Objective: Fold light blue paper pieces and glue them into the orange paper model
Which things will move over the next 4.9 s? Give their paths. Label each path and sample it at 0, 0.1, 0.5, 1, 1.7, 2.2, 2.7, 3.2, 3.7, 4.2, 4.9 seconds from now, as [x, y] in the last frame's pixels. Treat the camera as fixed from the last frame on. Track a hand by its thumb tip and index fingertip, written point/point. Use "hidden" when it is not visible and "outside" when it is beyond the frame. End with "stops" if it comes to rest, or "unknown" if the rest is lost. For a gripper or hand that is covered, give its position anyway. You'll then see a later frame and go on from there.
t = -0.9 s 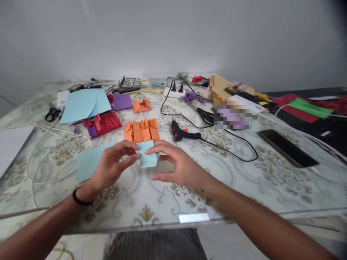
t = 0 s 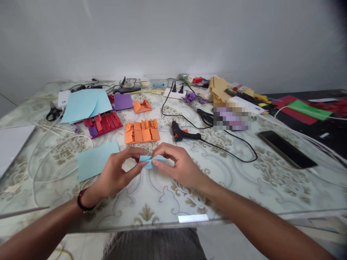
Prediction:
small folded light blue paper: [150, 161] [150, 162] [148, 169] [148, 170] [148, 161] [147, 169] [145, 165] [147, 168] [146, 170] [148, 170] [150, 166]
left hand: [145, 163]/[146, 155] [148, 164]/[147, 156] [148, 169]/[149, 170] [147, 171]/[147, 172] [145, 166]/[145, 163] [146, 171]/[149, 171] [141, 166]/[143, 168] [144, 168]/[147, 169] [145, 172]/[149, 173] [142, 170]/[147, 173] [144, 165]/[147, 161]
right hand: [153, 161]/[153, 162] [152, 162]/[152, 163] [152, 167]/[151, 168] [155, 170]/[156, 172] [154, 164]/[155, 165] [152, 170]/[152, 171] [161, 164]/[162, 165] [156, 173]/[150, 167] [151, 171]/[152, 174] [154, 171]/[153, 174] [159, 166]/[158, 167]

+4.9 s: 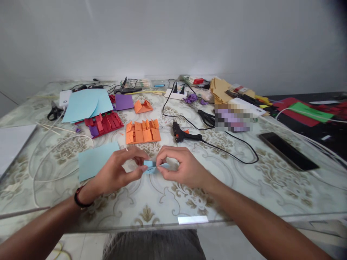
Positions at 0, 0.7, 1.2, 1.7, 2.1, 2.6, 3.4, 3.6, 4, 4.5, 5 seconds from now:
small folded light blue paper: [151, 167] [150, 171] [150, 173] [147, 167] [149, 163] [145, 165] [151, 166] [149, 165] [145, 163] [148, 165] [147, 158]
left hand: [145, 166]/[148, 162] [147, 169]/[150, 170] [144, 169]/[148, 172] [143, 157]/[143, 163] [147, 167]/[152, 155] [148, 165]/[149, 154] [148, 178]/[150, 168] [146, 173]/[148, 165] [137, 168]/[143, 163] [140, 167]/[145, 165] [142, 164]/[152, 156]
right hand: [160, 167]/[159, 168] [155, 171]/[154, 172] [159, 172]/[158, 172] [150, 177]/[147, 168] [149, 177]/[149, 160] [148, 171]/[148, 164] [155, 159]/[153, 162] [157, 159]/[152, 161] [153, 173]/[149, 163] [155, 167]/[150, 167] [158, 159]/[151, 162]

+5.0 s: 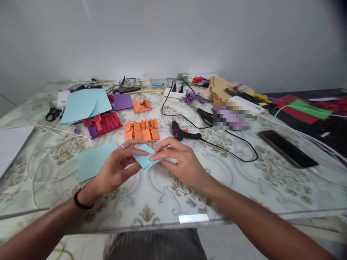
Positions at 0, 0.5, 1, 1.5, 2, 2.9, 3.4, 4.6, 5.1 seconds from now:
small folded light blue paper: [146, 157] [146, 156] [148, 154] [148, 151] [149, 151] [148, 152] [149, 153] [149, 170] [149, 171]
left hand: [141, 163]/[151, 156] [142, 165]/[152, 158] [142, 163]/[142, 164] [142, 160]/[138, 157] [142, 159]/[133, 150] [142, 162]/[140, 163] [141, 162]/[135, 152] [142, 171]/[142, 172] [142, 172]/[143, 157]
right hand: [157, 159]/[150, 162] [155, 159]/[149, 157] [153, 163]/[156, 161] [154, 159]/[158, 159] [154, 159]/[158, 159] [156, 158]/[156, 156] [154, 160]/[161, 158] [154, 168]/[153, 166] [155, 167]/[154, 169]

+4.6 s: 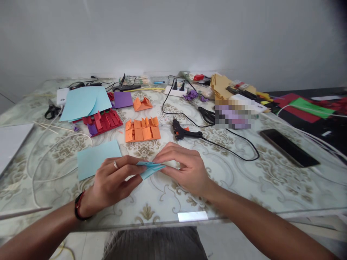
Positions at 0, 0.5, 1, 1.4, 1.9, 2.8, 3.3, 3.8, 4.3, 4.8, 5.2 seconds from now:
small folded light blue paper: [150, 168] [150, 170] [147, 154] [148, 153] [148, 159] [149, 152] [151, 150] [150, 158] [149, 157] [149, 162] [150, 166]
left hand: [143, 170]/[143, 171] [143, 171]/[144, 156] [150, 163]/[148, 158] [149, 160]/[147, 167] [149, 165]/[145, 174] [145, 159]/[143, 169] [141, 157]/[137, 164] [146, 165]/[136, 171] [143, 166]/[142, 174] [144, 168]/[152, 158] [149, 179]/[159, 163]
right hand: [155, 166]/[154, 165] [156, 166]/[155, 167] [152, 158]/[158, 164] [152, 156]/[160, 163] [149, 166]/[150, 168] [154, 157]/[155, 159] [154, 156]/[154, 157] [151, 162]/[153, 163] [153, 164]/[151, 163] [154, 171]/[152, 169] [155, 173]/[154, 170]

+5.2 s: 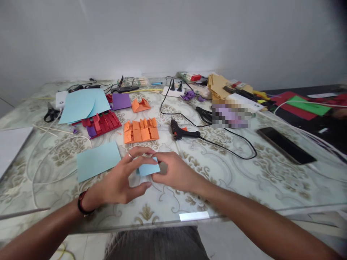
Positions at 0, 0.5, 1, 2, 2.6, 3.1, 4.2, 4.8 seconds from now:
left hand: [148, 179]/[157, 163] [146, 168]/[149, 154] [145, 166]/[150, 167] [143, 167]/[143, 169] [146, 170]/[148, 171] [143, 170]/[146, 171] [148, 171]/[150, 173] [141, 161]/[143, 164]
right hand: [154, 174]/[152, 171] [154, 167]/[154, 168] [153, 163]/[153, 169] [158, 166]/[158, 168] [152, 168]/[154, 171] [151, 168]/[153, 171] [152, 169]/[154, 173] [159, 160]/[159, 162]

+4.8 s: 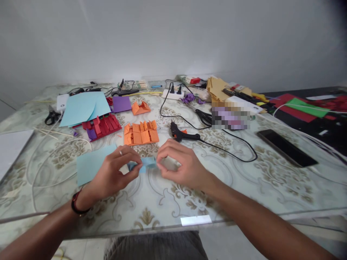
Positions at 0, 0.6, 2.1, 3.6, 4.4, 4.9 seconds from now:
small folded light blue paper: [146, 165] [147, 175] [145, 164] [149, 164] [151, 160] [152, 163]
left hand: [140, 164]/[142, 167] [145, 172]/[149, 176] [140, 164]/[141, 166] [143, 165]/[143, 165] [141, 162]/[145, 163] [140, 164]/[144, 164]
right hand: [158, 163]/[158, 165] [150, 170]/[152, 175] [159, 159]/[160, 162] [152, 164]/[148, 156] [152, 167]/[145, 157] [155, 179]/[147, 156]

